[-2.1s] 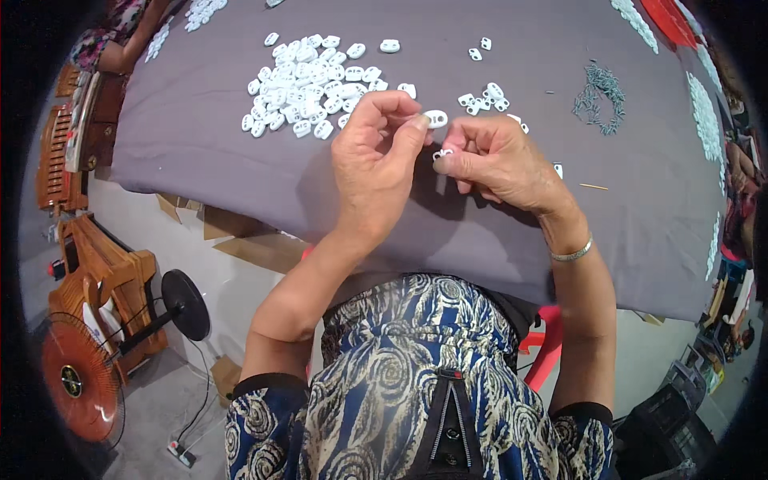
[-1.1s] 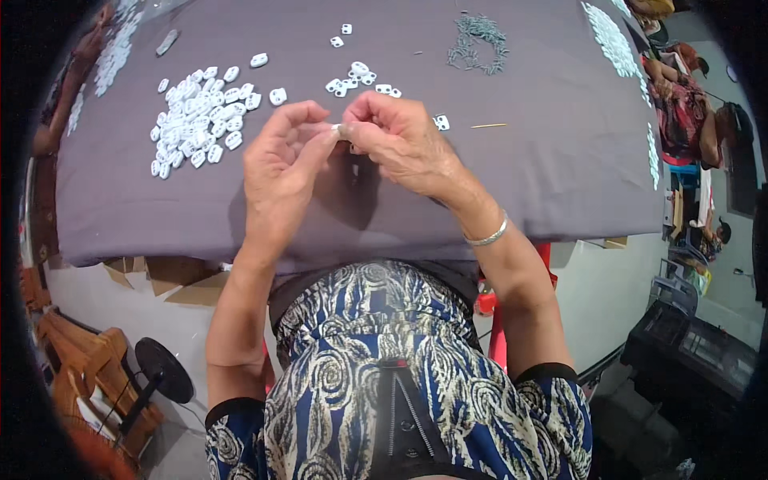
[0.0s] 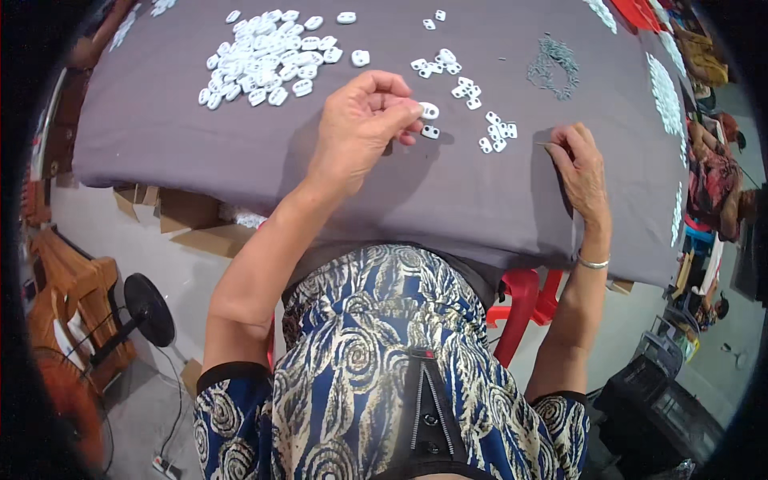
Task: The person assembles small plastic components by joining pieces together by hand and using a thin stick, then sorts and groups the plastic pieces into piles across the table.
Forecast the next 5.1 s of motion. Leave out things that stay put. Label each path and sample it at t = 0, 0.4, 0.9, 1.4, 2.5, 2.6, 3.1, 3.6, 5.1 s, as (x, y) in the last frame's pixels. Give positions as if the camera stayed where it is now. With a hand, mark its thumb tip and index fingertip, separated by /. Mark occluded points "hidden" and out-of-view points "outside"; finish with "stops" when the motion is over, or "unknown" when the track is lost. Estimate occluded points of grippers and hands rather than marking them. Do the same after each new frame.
white oval plastic housing: (427, 110) (414, 93) stops
thin wooden stick: (546, 144) (507, 129) (426, 106) (426, 105) (433, 104) (433, 104) (434, 102) (433, 106) (470, 104)
left hand: (416, 104)/(411, 94) (405, 87)/(399, 84) (399, 83)/(394, 81) (400, 83)/(393, 80) (405, 87)/(395, 79) unknown
right hand: (552, 145)/(558, 139) (503, 129)/(505, 128) (442, 111)/(439, 104) (440, 111)/(439, 108) (444, 112)/(442, 112) (446, 108)/(442, 108) (449, 111)/(445, 111) (444, 112)/(440, 111) (477, 104)/(473, 103)

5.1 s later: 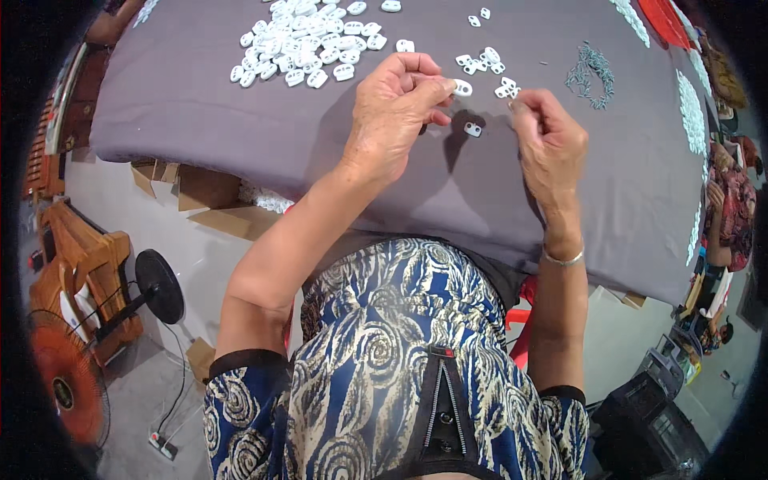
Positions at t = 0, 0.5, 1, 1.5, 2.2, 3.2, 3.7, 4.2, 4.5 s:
white oval plastic housing: (461, 88) (470, 98) (483, 103) (483, 102) (494, 106) (435, 91) hidden hidden hidden
thin wooden stick: (512, 106) (525, 110) (538, 115) (553, 121) stops
left hand: (450, 82)/(439, 72) (461, 92)/(449, 77) (474, 112)/(469, 91) (468, 114)/(461, 90) (454, 96)/(453, 81) (427, 84)/(434, 72) (466, 117)/(471, 91) stops
right hand: (519, 107)/(514, 106) (530, 102)/(530, 93) (488, 105)/(482, 119) (489, 99)/(485, 111) (505, 103)/(493, 119) (482, 126)/(490, 121) (485, 118)/(486, 116) (485, 114)/(479, 119) (485, 111)/(478, 116)

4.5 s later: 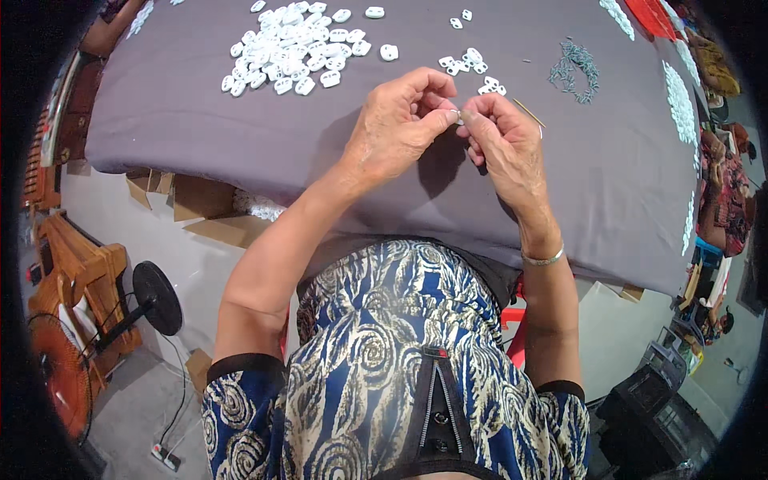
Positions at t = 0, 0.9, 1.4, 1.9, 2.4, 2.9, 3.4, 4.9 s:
small white two-hole plastic insert: (460, 116) (462, 115) (463, 112) (459, 116) (438, 84) (438, 91) (420, 77) (412, 69)
left hand: (452, 113)/(451, 97) (454, 111)/(455, 98) (451, 108)/(455, 97) (451, 118)/(455, 103) (432, 82)/(433, 70) (431, 87)/(427, 70) (416, 76)/(412, 61) (409, 67)/(403, 53)
right hand: (468, 111)/(462, 117) (475, 106)/(468, 110) (460, 113)/(466, 108) (467, 114)/(469, 121) (465, 100)/(465, 98) (459, 116)/(458, 109) (486, 89)/(487, 83) (451, 65)/(454, 64)

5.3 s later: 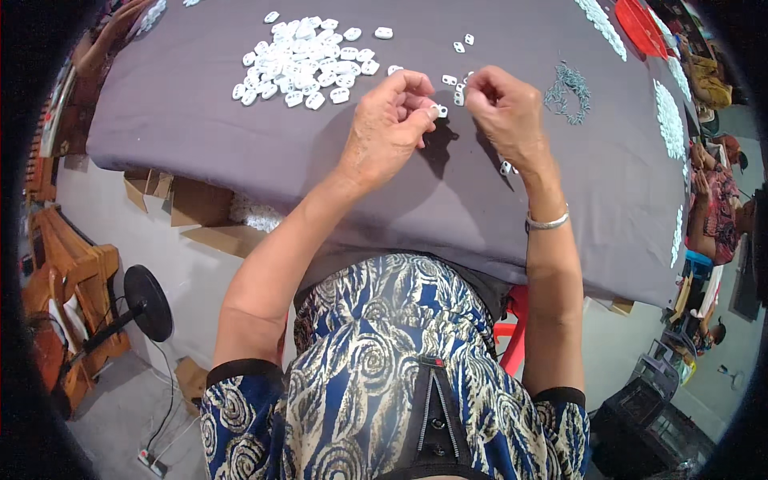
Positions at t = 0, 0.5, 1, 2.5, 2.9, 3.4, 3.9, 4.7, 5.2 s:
white oval plastic housing: (421, 112) (421, 112) (421, 112) (421, 112) (418, 110) (452, 94) (448, 100) stops
small white two-hole plastic insert: (439, 110) (444, 121) (445, 123) (393, 81) (389, 76) (420, 102) (438, 124) stops
tiny metal spring: hidden (445, 103) (447, 113) hidden hidden (422, 92) (442, 114) stops
left hand: (435, 108)/(431, 90) (439, 119)/(436, 101) (440, 121)/(436, 96) (391, 81)/(380, 64) (389, 74)/(376, 60) (413, 98)/(406, 76) (433, 121)/(428, 96) stops
right hand: (469, 94)/(470, 92) (457, 100)/(449, 101) (451, 103)/(448, 110) (455, 94)/(449, 99) (422, 114)/(430, 106) (449, 96)/(454, 93) (453, 95)/(450, 95) stops

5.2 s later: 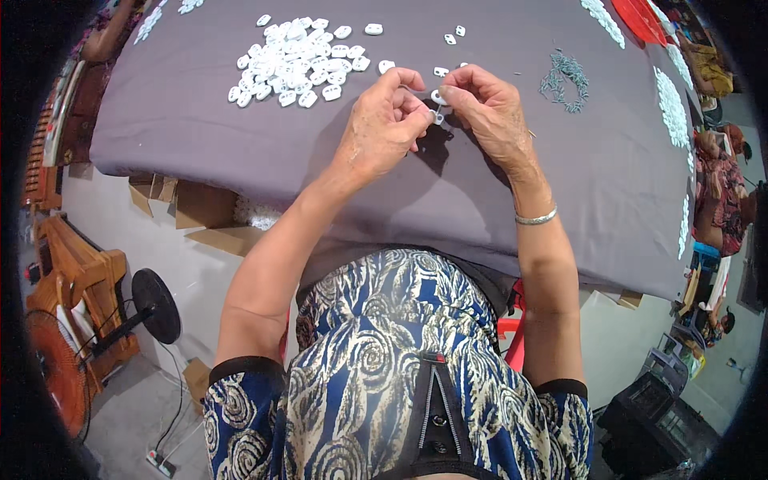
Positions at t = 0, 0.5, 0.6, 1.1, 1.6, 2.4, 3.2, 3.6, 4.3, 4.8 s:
white oval plastic housing: (439, 96) (440, 95) (440, 95) (439, 94) (439, 93) (436, 97) (430, 94) (437, 101) (433, 110) (430, 122)

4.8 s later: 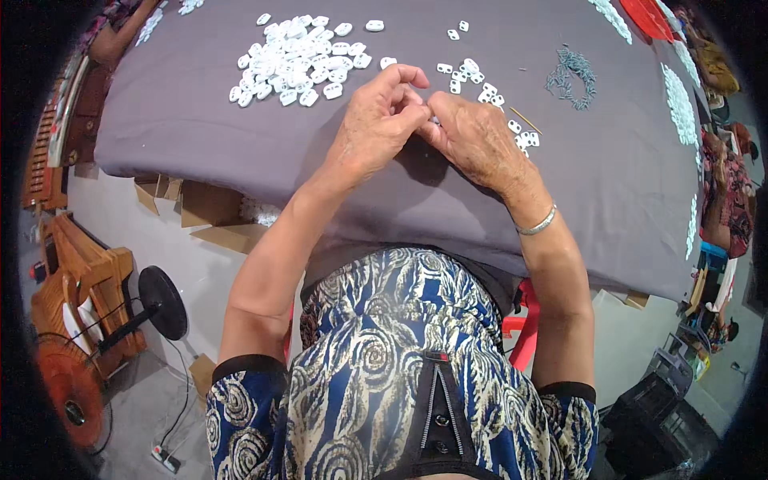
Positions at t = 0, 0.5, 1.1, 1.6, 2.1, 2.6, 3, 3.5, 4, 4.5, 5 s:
white oval plastic housing: (433, 119) (415, 115) (391, 112) (394, 99) (398, 87) hidden hidden hidden hidden hidden hidden
small white two-hole plastic insert: (514, 126) (514, 126) (514, 126) (514, 126) (514, 126) (533, 115) (506, 117) (459, 121) (453, 111) (447, 100) (443, 101)
left hand: (426, 105)/(428, 88) (406, 88)/(434, 94) (373, 75)/(408, 88) (400, 76)/(403, 77) (396, 75)/(393, 73) (369, 61)/(360, 47) (457, 134)/(450, 106) (452, 123)/(449, 93) (441, 115)/(439, 92) (438, 104)/(431, 76) (439, 103)/(431, 81)
right hand: (419, 124)/(440, 119) (398, 129)/(402, 125) (389, 124)/(400, 121) (394, 108)/(412, 103) (430, 101)/(444, 97) (522, 124)/(525, 123) (486, 122)/(494, 122) (465, 111)/(459, 116) (456, 108)/(458, 113) (461, 92)/(454, 101) (454, 100)/(450, 108)

